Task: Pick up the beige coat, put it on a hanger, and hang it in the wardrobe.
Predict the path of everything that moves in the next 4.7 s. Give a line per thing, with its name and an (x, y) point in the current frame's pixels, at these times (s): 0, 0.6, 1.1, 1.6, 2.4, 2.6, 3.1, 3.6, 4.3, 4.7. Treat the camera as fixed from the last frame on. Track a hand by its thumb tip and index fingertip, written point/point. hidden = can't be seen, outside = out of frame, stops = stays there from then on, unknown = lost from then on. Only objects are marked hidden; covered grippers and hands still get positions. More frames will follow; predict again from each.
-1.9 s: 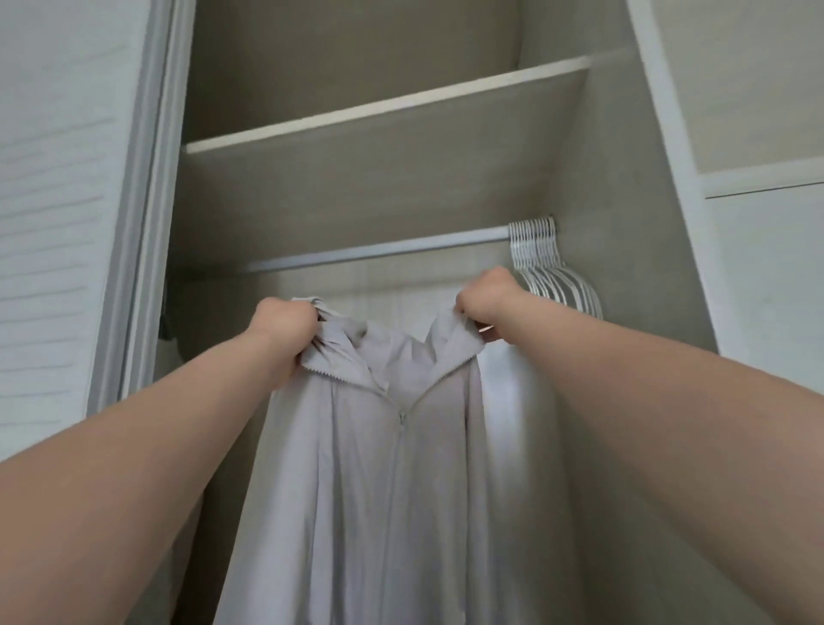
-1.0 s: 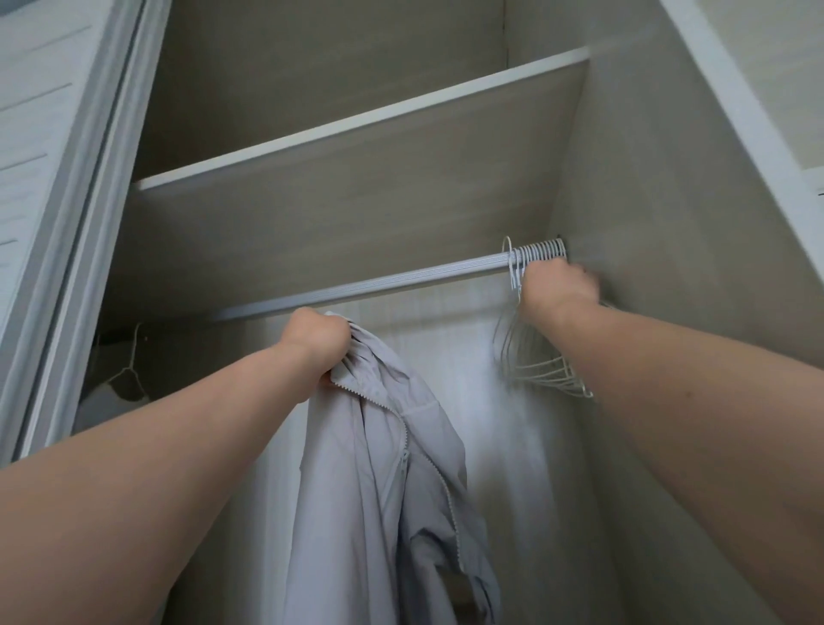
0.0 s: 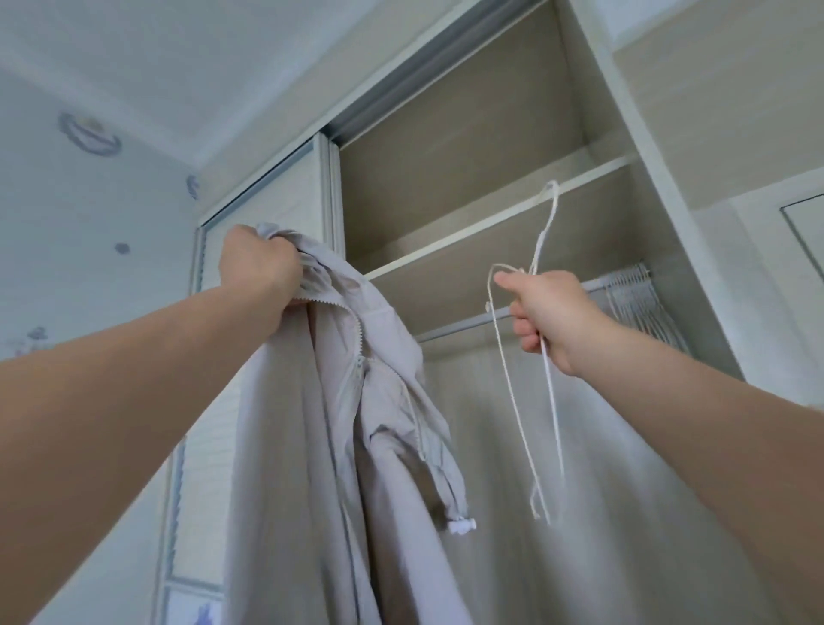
white wire hanger: (530, 361) (232, 338) hidden hidden hidden hidden hidden hidden hidden hidden
right hand: (498, 279)/(513, 285) (230, 90)/(192, 105) unknown

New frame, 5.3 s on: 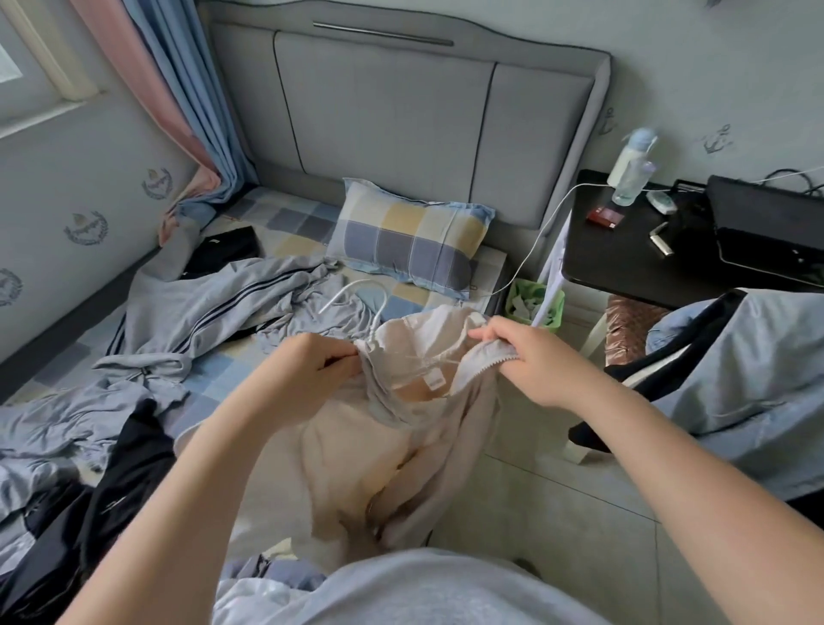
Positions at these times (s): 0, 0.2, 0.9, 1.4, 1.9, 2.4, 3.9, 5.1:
beige zip-up coat: (373, 445) (398, 449) (422, 431) (433, 388) (451, 387) (500, 384) outside outside
white wire hanger: (373, 348) (419, 336) (450, 340) (461, 321) (460, 291) (589, 312) outside outside
left hand: (357, 357)/(338, 383) (401, 355)/(386, 378) (321, 300)/(332, 306) (279, 243)/(291, 241) (361, 266)/(364, 254) (376, 285)/(389, 280) outside outside
right hand: (495, 356)/(482, 358) (445, 352)/(429, 349) (452, 321)/(471, 361) (469, 302)/(498, 333) (459, 263)/(480, 297) (606, 284)/(614, 323) outside outside

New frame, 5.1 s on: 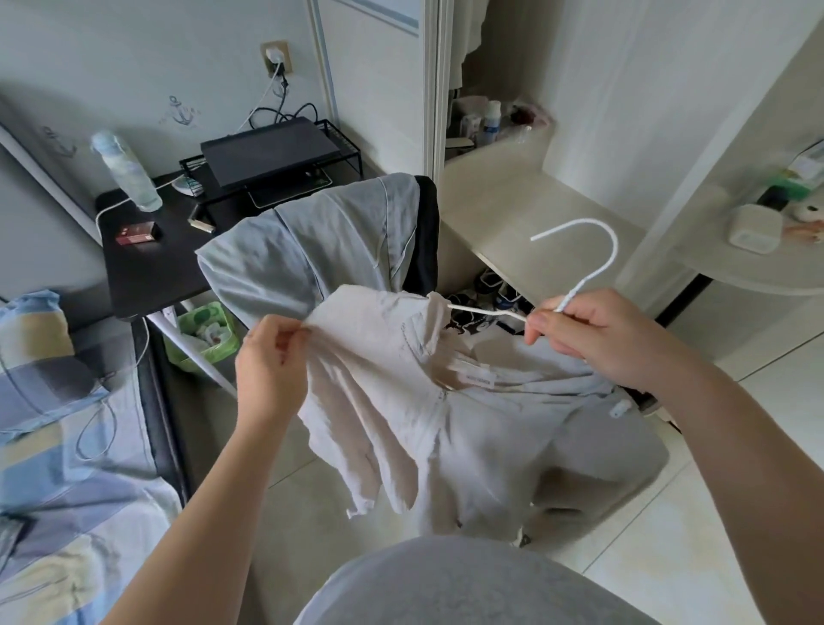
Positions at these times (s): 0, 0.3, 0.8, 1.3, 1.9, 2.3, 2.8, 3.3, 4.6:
beige zip-up coat: (470, 419) (465, 437) (467, 417) (489, 382) (561, 206) (513, 98) outside outside outside
white wire hanger: (515, 332) (491, 343) (481, 315) (538, 287) outside outside outside outside outside
left hand: (303, 332)/(306, 334) (378, 339)/(377, 324) (364, 321)/(375, 323) (437, 268)/(442, 268) (512, 139)/(527, 135) outside outside outside outside
right hand: (533, 314)/(534, 349) (501, 323)/(504, 356) (561, 350)/(558, 359) (627, 345)/(640, 373) (653, 95)/(630, 90) outside outside outside outside

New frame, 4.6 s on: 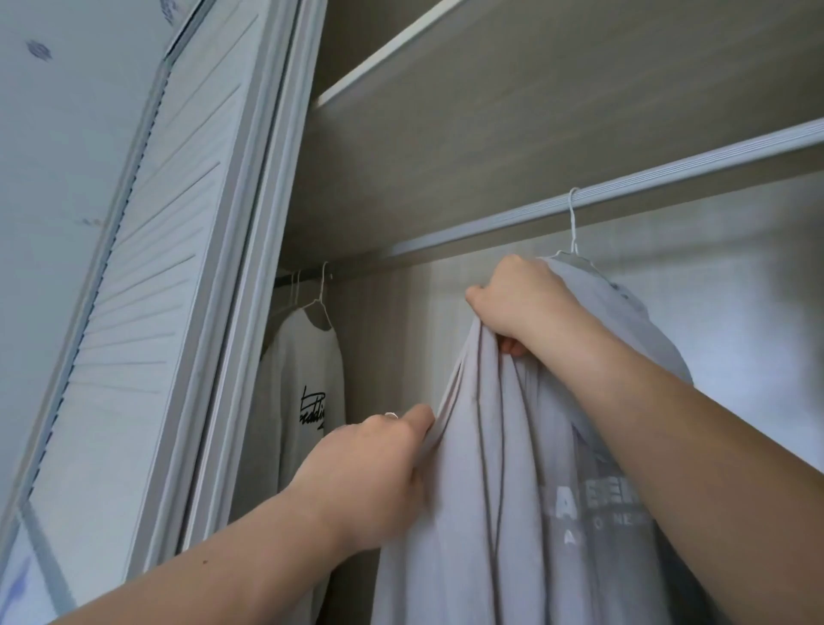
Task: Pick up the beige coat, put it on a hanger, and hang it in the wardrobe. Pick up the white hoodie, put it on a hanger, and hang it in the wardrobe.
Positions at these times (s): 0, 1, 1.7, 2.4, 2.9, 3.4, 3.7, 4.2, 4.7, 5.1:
beige zip-up coat: (528, 464) (327, 463) (310, 502) hidden hidden hidden hidden hidden hidden hidden
white wire hanger: (573, 258) (339, 298) (331, 306) hidden hidden hidden hidden hidden hidden hidden
left hand: (409, 459)/(412, 447) (298, 421)/(325, 382) (287, 477)/(295, 438) unknown
right hand: (478, 291)/(495, 314) (348, 319)/(347, 319) (331, 346)/(335, 329) unknown

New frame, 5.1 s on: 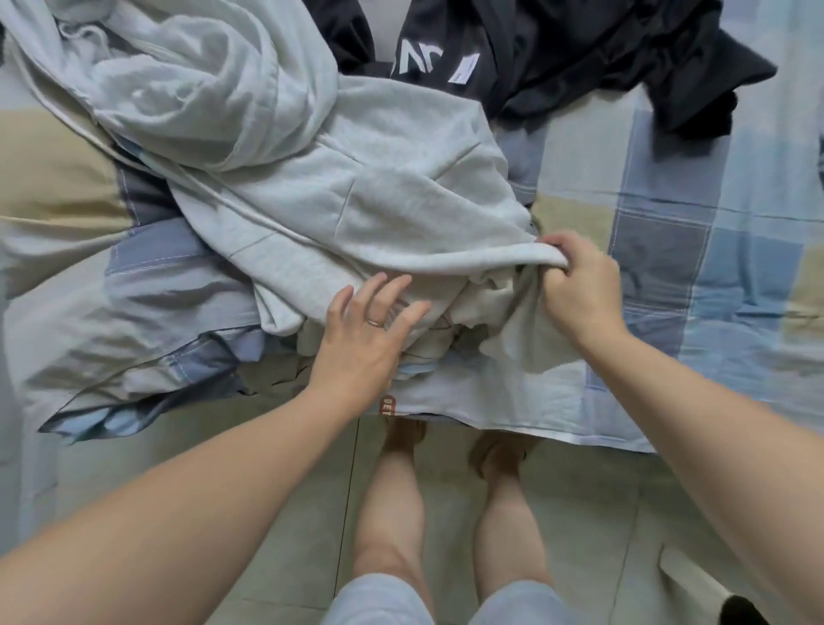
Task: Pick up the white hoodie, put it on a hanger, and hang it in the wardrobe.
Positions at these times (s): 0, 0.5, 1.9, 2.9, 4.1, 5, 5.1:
left hand: (381, 350)/(413, 299) (390, 325)/(391, 314) unknown
right hand: (556, 266)/(533, 243) (516, 280)/(525, 201) unknown

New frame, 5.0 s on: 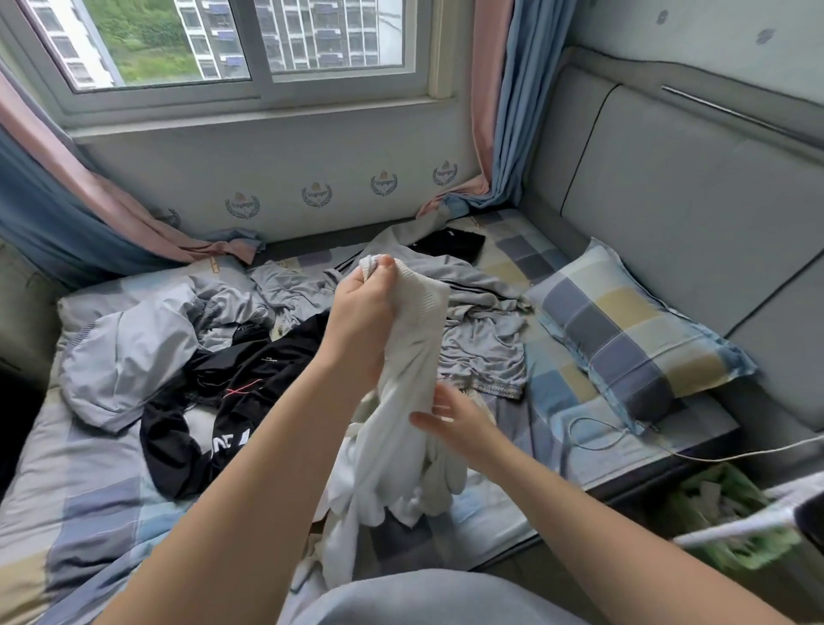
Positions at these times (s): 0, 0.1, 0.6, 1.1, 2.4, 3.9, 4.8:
white hoodie: (393, 419) (393, 418) (431, 418) (479, 420) (415, 418) (376, 434) (471, 380)
left hand: (391, 261)/(399, 276) (392, 248)/(403, 261) (407, 342)/(388, 327) (466, 386)/(458, 402) (352, 299)/(377, 298) (361, 302)/(378, 319) (465, 431)/(440, 390)
right hand: (406, 413)/(414, 400) (411, 410)/(417, 421) (478, 314)/(472, 337) (511, 246)/(490, 265) (474, 389)/(474, 411) (379, 473)/(392, 418) (495, 266)/(494, 294)

